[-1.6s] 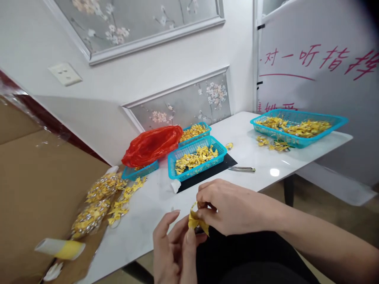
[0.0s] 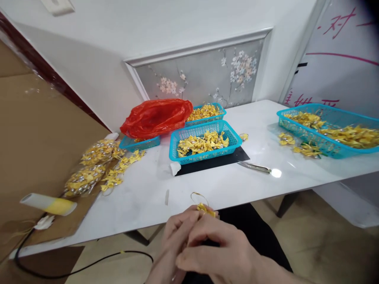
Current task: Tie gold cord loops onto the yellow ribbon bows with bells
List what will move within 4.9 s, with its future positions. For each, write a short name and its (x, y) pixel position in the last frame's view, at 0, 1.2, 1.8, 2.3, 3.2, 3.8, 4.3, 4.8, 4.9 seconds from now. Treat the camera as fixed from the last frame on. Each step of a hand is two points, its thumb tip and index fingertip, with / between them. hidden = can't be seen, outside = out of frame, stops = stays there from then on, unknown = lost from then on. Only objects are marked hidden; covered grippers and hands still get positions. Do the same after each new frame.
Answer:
yellow ribbon bow with bell and gold loop: (205, 210) (206, 222) (206, 225) (208, 225) (208, 220) (206, 221) (211, 225) stops
left hand: (202, 214)/(209, 222) (208, 221)/(208, 235) (201, 223)/(205, 236) (205, 226)/(208, 240) (205, 223)/(212, 229) (202, 223)/(207, 232) (203, 225)/(207, 232) (213, 227)/(216, 232) (213, 223)/(215, 229)
right hand: (190, 240)/(190, 261) (216, 215)/(208, 228) (220, 214)/(208, 222) (221, 223)/(209, 223) (217, 231)/(207, 234) (224, 209)/(223, 219) (222, 204)/(220, 211) (217, 214)/(215, 222) (217, 212)/(214, 220)

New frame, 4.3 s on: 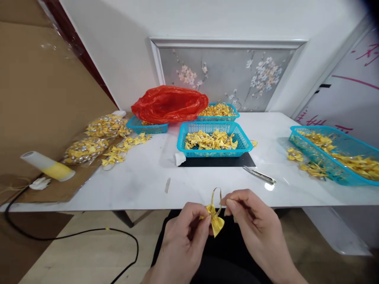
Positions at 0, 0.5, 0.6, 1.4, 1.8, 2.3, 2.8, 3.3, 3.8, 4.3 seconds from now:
yellow ribbon bow with bell and gold loop: (214, 219) (215, 217) (215, 217) (214, 215) (213, 214) (207, 211) (207, 210) (210, 201) (210, 186) (208, 186)
metal thread snips: (259, 175) (259, 175) (259, 175) (259, 175) (259, 175) (259, 175) (259, 175) (254, 170) (257, 173) (225, 192)
left hand: (205, 217)/(209, 224) (215, 220)/(218, 226) (215, 217)/(217, 223) (208, 216)/(215, 214) (208, 216)/(215, 218) (215, 211)/(201, 211) (215, 208)/(200, 211) (214, 196)/(214, 194) (217, 190)/(215, 180) (208, 189)/(210, 178)
right hand: (230, 201)/(226, 207) (225, 208)/(222, 216) (225, 206)/(221, 214) (231, 199)/(228, 205) (233, 197)/(229, 204) (231, 199)/(228, 207) (248, 184)/(248, 195) (248, 170)/(247, 170) (258, 177)/(255, 177) (229, 195)/(219, 189)

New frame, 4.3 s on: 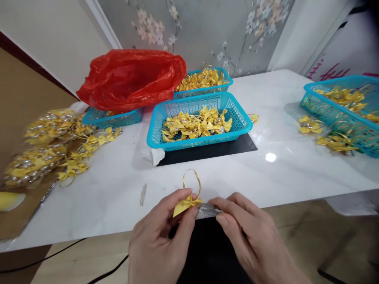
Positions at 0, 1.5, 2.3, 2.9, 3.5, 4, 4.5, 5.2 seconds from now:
yellow ribbon bow with bell and gold loop: (188, 204) (181, 163) (194, 191) (179, 236) (165, 241) (164, 243) (156, 238) (136, 265)
metal thread snips: (214, 210) (203, 165) (245, 174) stops
left hand: (190, 207)/(190, 193) (193, 165)/(187, 157) (180, 203)/(195, 183) (177, 222)/(182, 203) (169, 246)/(175, 211) (169, 213)/(169, 238) (167, 236)/(167, 202) (144, 272)/(154, 236)
right hand: (220, 214)/(205, 204) (208, 163)/(196, 167) (208, 179)/(199, 192) (195, 202)/(191, 211) (186, 217)/(187, 213) (177, 220)/(177, 202) (172, 217)/(178, 190) (153, 230)/(164, 201)

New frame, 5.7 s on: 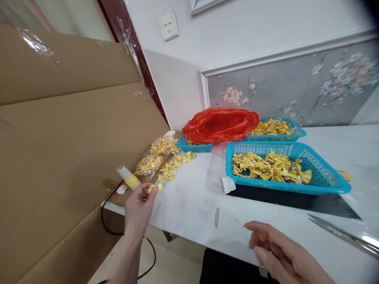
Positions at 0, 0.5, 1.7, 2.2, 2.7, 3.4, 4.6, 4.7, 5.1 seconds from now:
yellow ribbon bow with bell and gold loop: (155, 188) (168, 170) (168, 178) (168, 178) (169, 181) (194, 199) (211, 206) (211, 206) (207, 204)
left hand: (157, 184)/(154, 184) (174, 176)/(174, 178) (234, 227)/(243, 230) unknown

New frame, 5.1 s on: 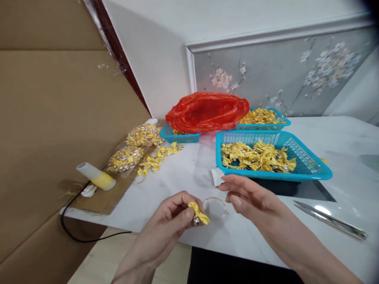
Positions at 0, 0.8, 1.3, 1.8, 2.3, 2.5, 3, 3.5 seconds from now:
yellow ribbon bow with bell and gold loop: (199, 214) (151, 164) (151, 169) stops
left hand: (200, 207)/(197, 216) (157, 171)/(156, 168) (198, 209)/(200, 204) (258, 229)/(269, 241) (291, 246)/(291, 253) (293, 243)/(293, 257) (284, 239)/(285, 256) (296, 256)/(297, 275)
right hand: (230, 194)/(223, 180) (291, 220)/(277, 214) (250, 197)/(246, 204) (265, 228)/(264, 243) (279, 239)/(270, 234) (286, 234)/(282, 240) (298, 233)/(299, 246) (295, 235)/(297, 248)

